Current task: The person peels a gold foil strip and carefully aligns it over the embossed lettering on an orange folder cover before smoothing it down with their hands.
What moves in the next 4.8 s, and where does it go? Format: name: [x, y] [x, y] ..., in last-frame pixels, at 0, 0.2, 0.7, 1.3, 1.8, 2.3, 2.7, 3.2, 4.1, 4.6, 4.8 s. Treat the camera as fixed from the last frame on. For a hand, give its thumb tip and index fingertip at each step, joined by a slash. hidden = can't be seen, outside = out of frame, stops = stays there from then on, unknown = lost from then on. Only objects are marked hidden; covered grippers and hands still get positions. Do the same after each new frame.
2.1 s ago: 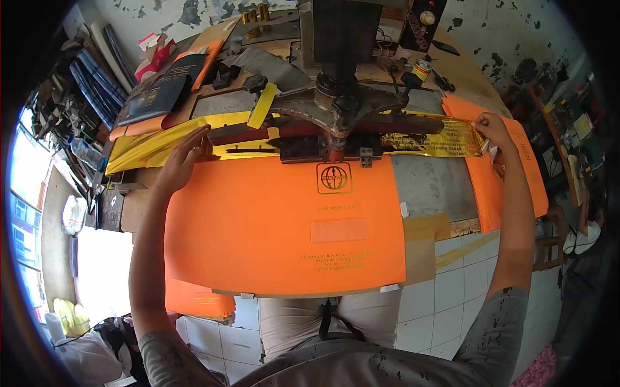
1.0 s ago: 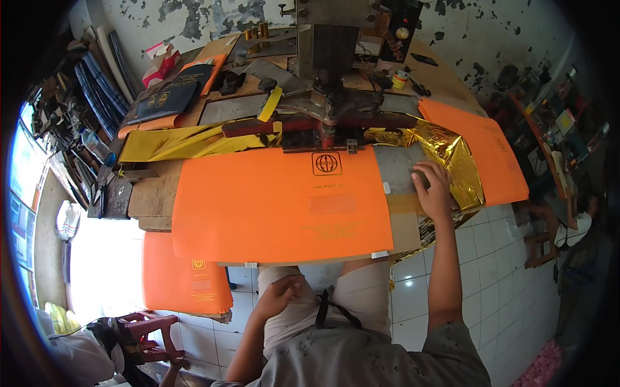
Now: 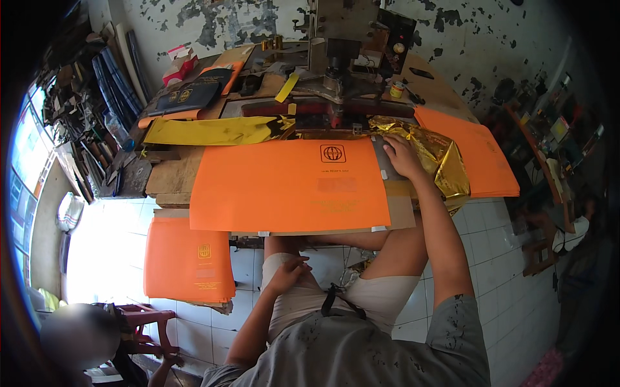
gold foil strip: [276, 127] [279, 126] [280, 137] [290, 171] [280, 193] [278, 197] [276, 199] [277, 201] [276, 223] [237, 264] [230, 268]
left hand: [304, 264]/[307, 260] [304, 264]/[308, 259] [312, 271]/[315, 263] [359, 257]/[364, 229] [357, 251]/[373, 236] [362, 254]/[380, 247] [364, 254]/[384, 251] [364, 253]/[388, 256] [327, 290]/[345, 271] [205, 285]/[213, 278] [182, 287]/[187, 277]
right hand: [385, 146]/[385, 138] [389, 145]/[388, 136] [399, 159]/[399, 148] [392, 257]/[390, 238] [405, 259]/[432, 245] [427, 260]/[434, 243] [447, 259]/[450, 247] [459, 261]/[458, 256] [394, 292]/[390, 287] [359, 294]/[349, 267] [366, 292]/[356, 264]

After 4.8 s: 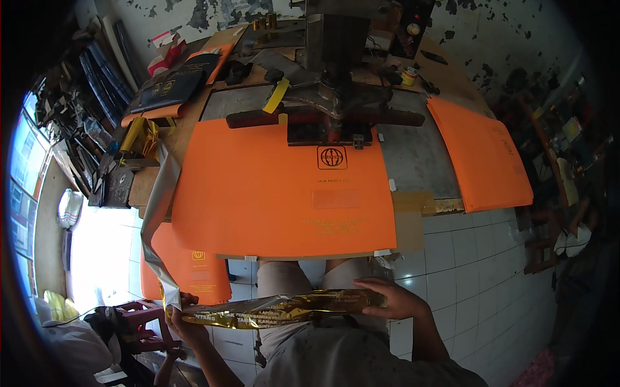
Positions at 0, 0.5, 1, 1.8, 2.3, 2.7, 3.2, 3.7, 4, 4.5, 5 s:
gold foil strip: [213, 315] [247, 282] stops
orange folder cover: [287, 189] [287, 189] [281, 192] [280, 191] [279, 193] [285, 250] [286, 241] [296, 222] [284, 224] [279, 221] [274, 220]
left hand: [173, 307]/[178, 295] [180, 298]/[179, 290] [197, 247]/[180, 234] [172, 233]/[169, 221] [153, 229]/[150, 215] [138, 281]/[145, 259] [166, 251]/[171, 236] [184, 256]/[173, 238] [236, 252]/[220, 229] [327, 252]/[313, 223] [324, 253]/[316, 225]
right hand: [364, 313]/[355, 282] [401, 240]/[410, 224] [374, 227]/[396, 205] [382, 213]/[390, 195] [395, 205]/[397, 186] [420, 294]/[411, 250] [390, 224]/[388, 204] [390, 221]/[395, 194] [382, 229]/[376, 209] [320, 240]/[319, 213] [319, 233]/[321, 206]

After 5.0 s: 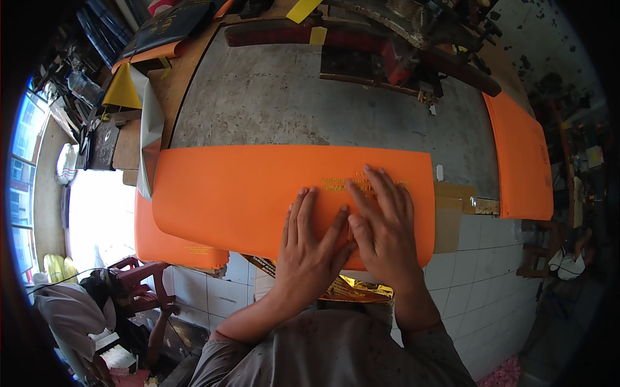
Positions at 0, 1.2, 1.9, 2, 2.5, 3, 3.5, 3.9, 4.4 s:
left hand: [347, 243]/[343, 208] [344, 230]/[339, 190] [342, 231]/[337, 191] [341, 231]/[337, 192] [342, 231]/[334, 191] [339, 231]/[333, 192] [340, 231]/[338, 193] [331, 234]/[330, 197] [183, 220]/[163, 202]
right hand: [347, 221]/[352, 185] [374, 222]/[388, 189] [371, 216]/[387, 177] [375, 212]/[393, 175] [375, 219]/[392, 180] [381, 229]/[392, 194] [349, 237]/[355, 203] [403, 227]/[419, 200] [409, 214]/[436, 189]

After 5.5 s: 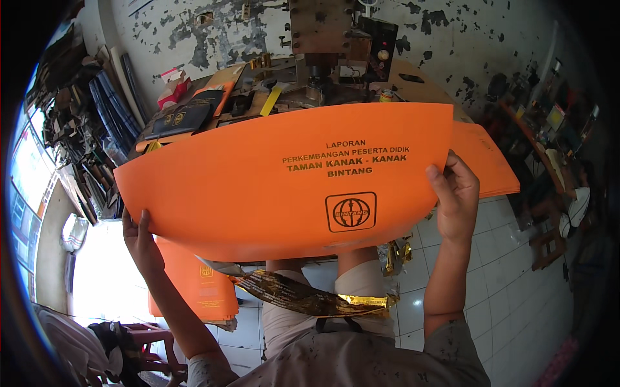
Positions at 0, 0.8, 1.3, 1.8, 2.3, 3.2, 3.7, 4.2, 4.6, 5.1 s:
orange folder cover: [291, 184] [304, 191] [297, 196] [293, 188] [290, 191] [291, 196] stops
left hand: [143, 210]/[135, 196] [151, 211]/[141, 197] [155, 213]/[144, 198] [174, 175]/[171, 166] [180, 167]/[178, 160] [184, 169]/[182, 162] [187, 170]/[184, 162] [185, 171]/[183, 163] [186, 171]/[184, 164] [183, 175]/[181, 168]
right hand: [429, 166]/[425, 161] [445, 179]/[442, 169] [434, 181]/[432, 171] [408, 154]/[406, 148] [392, 149]/[389, 148] [389, 152]/[386, 151] [389, 153]/[387, 152] stops

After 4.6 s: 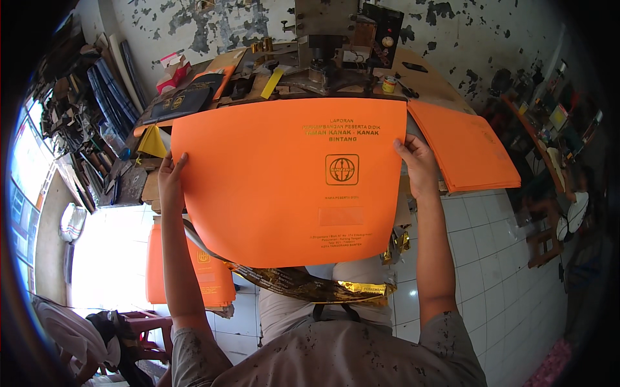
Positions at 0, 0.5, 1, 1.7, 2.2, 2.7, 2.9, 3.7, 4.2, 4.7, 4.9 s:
orange folder cover: [292, 181] [291, 182] [289, 182] [288, 182] [289, 182] [290, 180] [304, 181] [468, 163] [459, 148] [464, 146] [457, 141]
left hand: [184, 154]/[182, 147] [181, 159]/[179, 151] [179, 159]/[178, 152] [179, 160]/[177, 150] [180, 159]/[177, 150] [179, 160]/[176, 151] [182, 165]/[175, 152] [414, 152]/[398, 138] [220, 258]/[212, 245] [217, 289]/[201, 283] [225, 292]/[207, 287]

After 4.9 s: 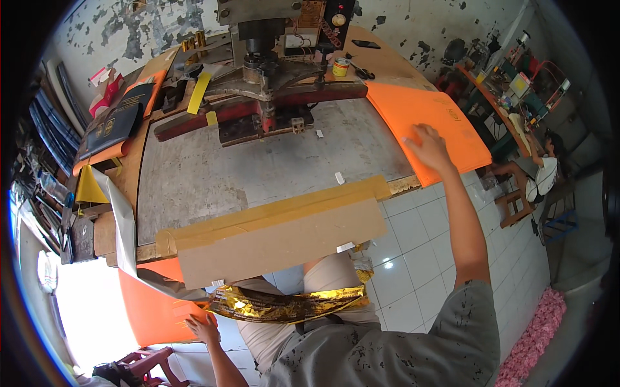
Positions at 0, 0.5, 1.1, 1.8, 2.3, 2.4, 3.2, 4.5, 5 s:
orange folder cover: [160, 308] [161, 304] [160, 306] [152, 305] [148, 305] [148, 300] [148, 304] [132, 331] outside
left hand: [206, 314]/[188, 312] [209, 311]/[187, 309] [207, 311]/[187, 310] [181, 306]/[180, 313] [204, 302]/[184, 296] [203, 302]/[186, 295] [175, 303]/[181, 307] [151, 331]/[151, 321] [210, 371]/[205, 350]
right hand: [409, 139]/[421, 122] [422, 141]/[422, 129] [426, 127]/[427, 128] [416, 142]/[423, 131] [416, 141]/[423, 130] [422, 143]/[429, 132] [416, 144]/[426, 131] [232, 334]/[221, 311] [246, 386]/[200, 344]

